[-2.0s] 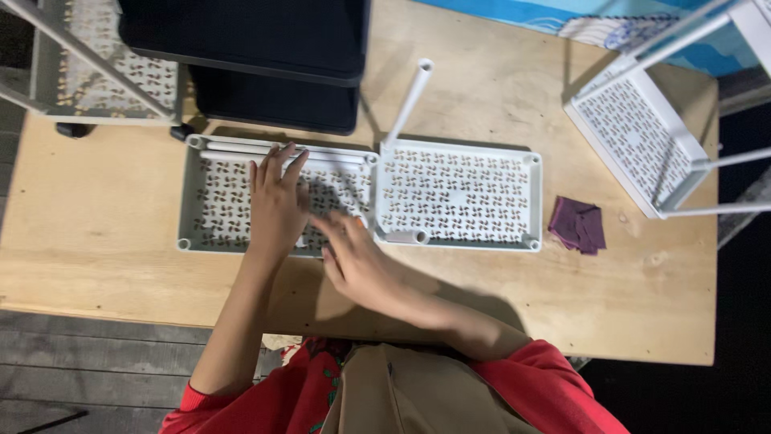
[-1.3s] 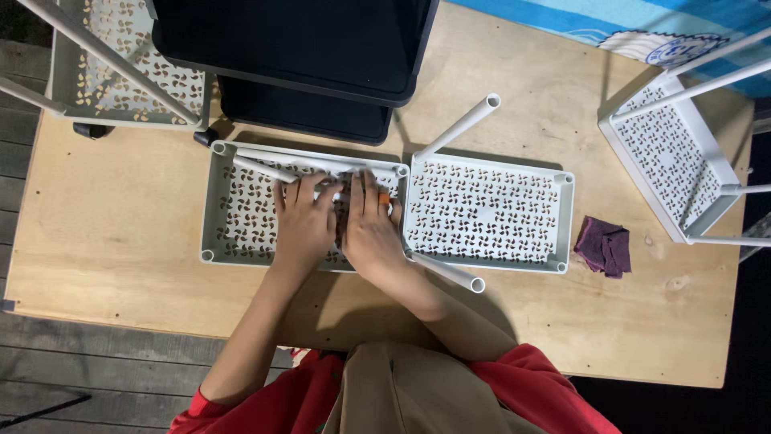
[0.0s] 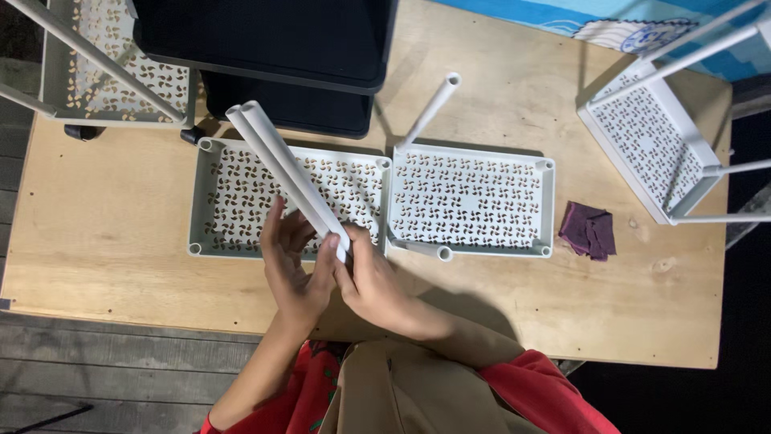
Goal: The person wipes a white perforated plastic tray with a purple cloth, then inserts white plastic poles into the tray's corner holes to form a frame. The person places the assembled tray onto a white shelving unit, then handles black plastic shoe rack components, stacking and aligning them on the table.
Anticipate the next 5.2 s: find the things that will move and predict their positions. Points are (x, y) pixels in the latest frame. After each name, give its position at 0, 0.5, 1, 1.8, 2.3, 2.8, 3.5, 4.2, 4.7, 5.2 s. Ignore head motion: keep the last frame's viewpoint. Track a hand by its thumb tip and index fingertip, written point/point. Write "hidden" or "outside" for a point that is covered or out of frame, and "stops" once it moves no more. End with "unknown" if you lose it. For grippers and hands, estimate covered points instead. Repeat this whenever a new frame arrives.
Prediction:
white plastic pole: (299, 178) (411, 208) (550, 217) (632, 161) (627, 155) (603, 147) (609, 140) stops
white plastic pole: (287, 181) (388, 209) (507, 200) (483, 255) (483, 254) (479, 253) (555, 255) (645, 260) (593, 268) (600, 257)
left hand: (333, 238)/(282, 202) (413, 292)/(397, 253) (499, 262)/(502, 229) (485, 262)/(474, 251) (483, 261)/(472, 253) (481, 261)/(469, 256) (520, 263)/(530, 236) (506, 257)/(501, 250) stops
right hand: (336, 262)/(346, 230) (409, 318)/(408, 278) (499, 283)/(501, 261) (571, 171)/(574, 160) (569, 172)/(570, 161) (552, 168)/(562, 160) (554, 270)/(554, 248) (622, 260)/(630, 253) (560, 263)/(562, 257) (561, 255)/(566, 242)

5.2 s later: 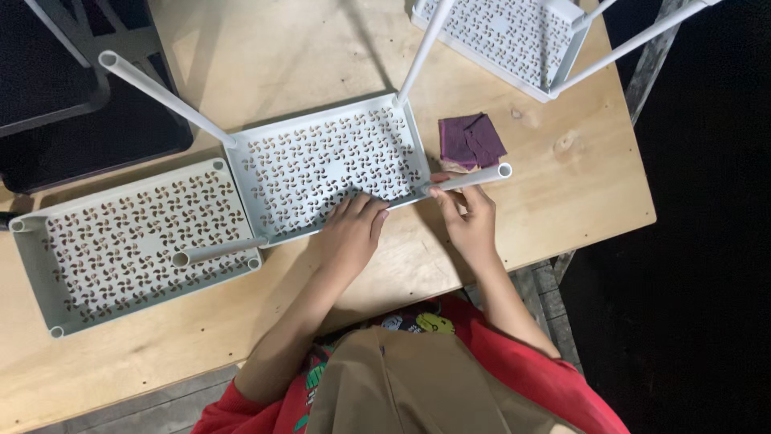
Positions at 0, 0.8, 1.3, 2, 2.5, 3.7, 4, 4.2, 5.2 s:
white perforated tray: (140, 246) (140, 246) (140, 246) (140, 246) (140, 246) (109, 260) (111, 259) (86, 276) outside
left hand: (385, 213)/(382, 209) (382, 217)/(380, 214) (383, 219)/(381, 217) (382, 221)/(380, 216) (342, 259)/(348, 244) (14, 306)/outside outside outside outside
right hand: (435, 191)/(436, 176) (434, 195)/(433, 182) (433, 197)/(434, 189) (428, 192)/(428, 182) (442, 220)/(475, 196) (228, 303)/(192, 288) (238, 295)/(202, 291) (232, 304)/(192, 301) (277, 407)/(235, 433)

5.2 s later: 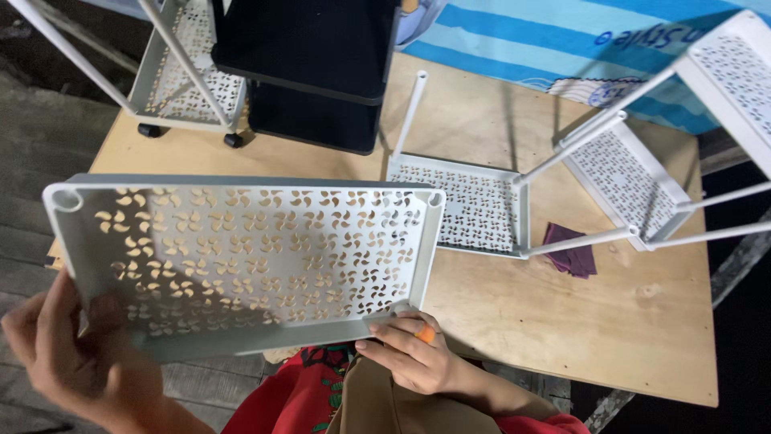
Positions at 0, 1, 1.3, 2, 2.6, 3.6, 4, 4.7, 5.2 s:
white perforated tray: (253, 265) (479, 203) (545, 163) (523, 149) (520, 150) (521, 160) (517, 143) (506, 136) (511, 139)
left hand: (100, 304)/(81, 276) (346, 213)/(327, 166) (413, 168)/(408, 116) (390, 107)/(390, 75) (413, 92)/(418, 53) (408, 107)/(406, 97) (385, 148)/(391, 130) (390, 218)/(396, 214) (391, 220)/(395, 216)
right hand: (388, 345)/(365, 342) (559, 310)/(558, 307) (650, 275)/(640, 270) (639, 237)/(621, 219) (501, 131)/(478, 91) (411, 97)/(397, 82) (421, 93)/(393, 72) (402, 219)/(383, 190) (403, 219)/(379, 192)

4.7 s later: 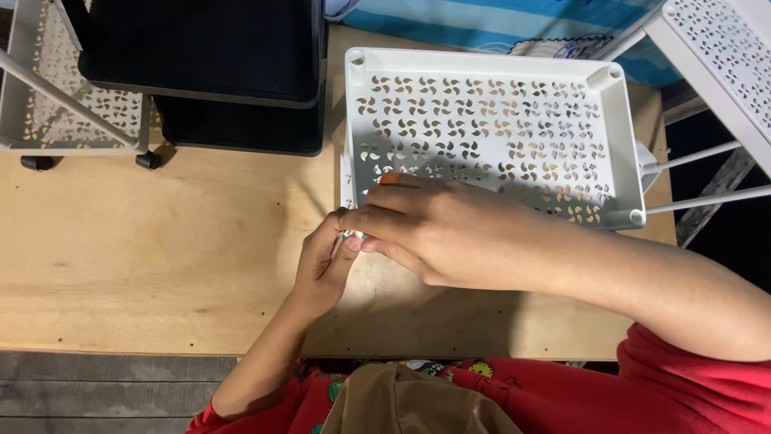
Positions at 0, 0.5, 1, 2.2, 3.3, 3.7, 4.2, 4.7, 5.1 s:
white perforated tray: (489, 142) (495, 145) (548, 153) (493, 151) (493, 154) (520, 156) (480, 171) (482, 175) (525, 160)
left hand: (358, 236)/(366, 228) (360, 237)/(364, 229) (346, 226)/(319, 196) (595, 251)/(635, 214) (581, 262)/(637, 226) (556, 203)/(606, 182) (609, 121)/(615, 94) (607, 124)/(620, 102) (615, 132)/(656, 74)
right hand: (371, 255)/(345, 220) (373, 252)/(340, 221) (635, 218)/(657, 203) (557, 243)/(558, 231) (564, 250)/(559, 226) (601, 191)/(610, 180) (569, 134)/(575, 117) (568, 130)/(567, 128) (601, 139)/(606, 112)

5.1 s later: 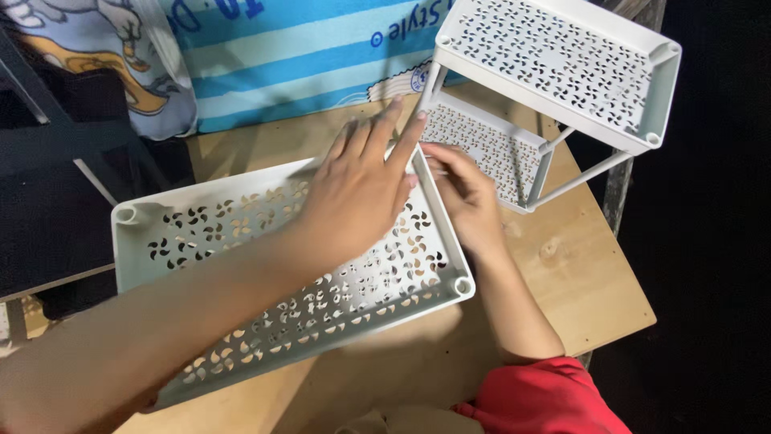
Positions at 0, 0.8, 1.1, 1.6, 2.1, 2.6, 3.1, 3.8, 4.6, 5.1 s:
white perforated tray: (292, 268) (299, 272) (300, 252) (289, 166) (286, 115) (290, 55) (282, 33) (293, 52) stops
white perforated tray: hidden hidden hidden (328, 253) (324, 212) (326, 165) (322, 144) (308, 168) stops
white plastic pole: hidden hidden hidden (419, 228) (412, 192) (407, 155) (402, 132) (420, 132) stops
left hand: (415, 180)/(421, 118) (240, 381)/(256, 350) (234, 372)/(258, 335) (244, 271)/(257, 244) (242, 207)/(257, 181) (239, 143)/(258, 122) (242, 108)/(253, 92) (192, 267)/(181, 237) (20, 393)/outside outside
right hand: (429, 176)/(422, 152) (438, 301)/(455, 293) (450, 279)/(458, 276) (433, 198)/(438, 189) (422, 154)/(423, 137) (417, 106)/(415, 88) (409, 81)/(408, 55) (378, 207)/(371, 178) (237, 315)/(198, 312) (159, 266)/(110, 232)

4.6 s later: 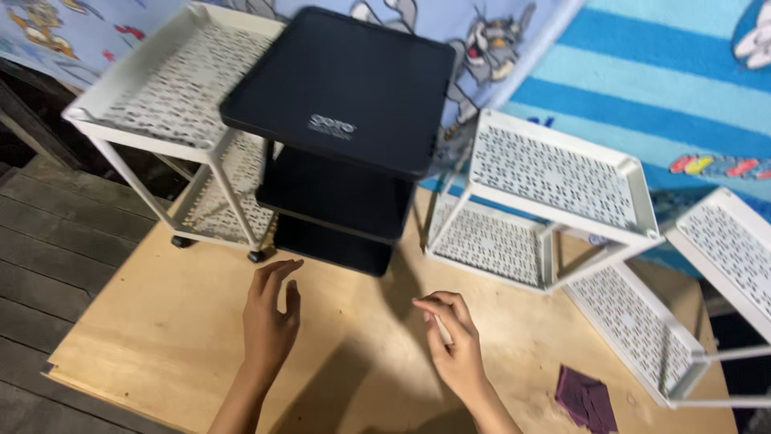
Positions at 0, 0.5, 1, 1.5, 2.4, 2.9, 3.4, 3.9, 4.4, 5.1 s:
black plastic shoe rack: (341, 121) (341, 121) (347, 131) (347, 140) (360, 225) (412, 282) (486, 324) (543, 331) (569, 346) (580, 344)
left hand: (294, 284)/(300, 263) (267, 220)/(242, 182) (283, 192)/(246, 151) (266, 211)/(254, 167) (255, 322)/(243, 293) (280, 390)/(273, 373) outside/(343, 410) outside/(395, 410) (410, 405)/(413, 333) (414, 411)/(447, 356)
right hand: (432, 322)/(417, 302) (418, 257)/(419, 222) (393, 227)/(399, 201) (398, 237)/(403, 204) (427, 343)/(436, 306) (479, 407)/(487, 375) outside outside outside outside/(573, 431)

